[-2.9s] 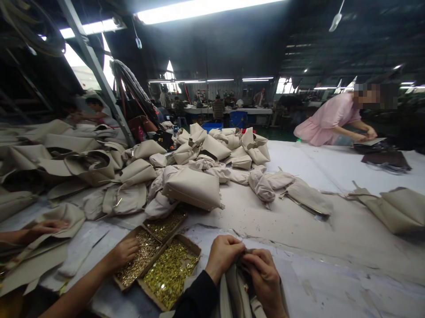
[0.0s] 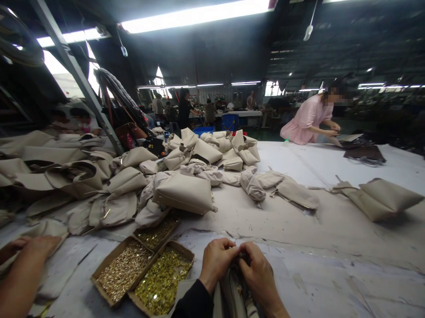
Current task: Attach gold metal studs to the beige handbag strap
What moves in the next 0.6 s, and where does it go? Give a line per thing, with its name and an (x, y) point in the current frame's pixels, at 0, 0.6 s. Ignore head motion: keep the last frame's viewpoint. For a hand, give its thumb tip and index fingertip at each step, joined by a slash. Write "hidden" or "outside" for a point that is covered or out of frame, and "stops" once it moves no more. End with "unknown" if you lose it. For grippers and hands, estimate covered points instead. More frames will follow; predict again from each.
left hand: (239, 249)/(238, 251) (225, 260)/(230, 253)
right hand: (244, 261)/(240, 256) (239, 253)/(235, 251)

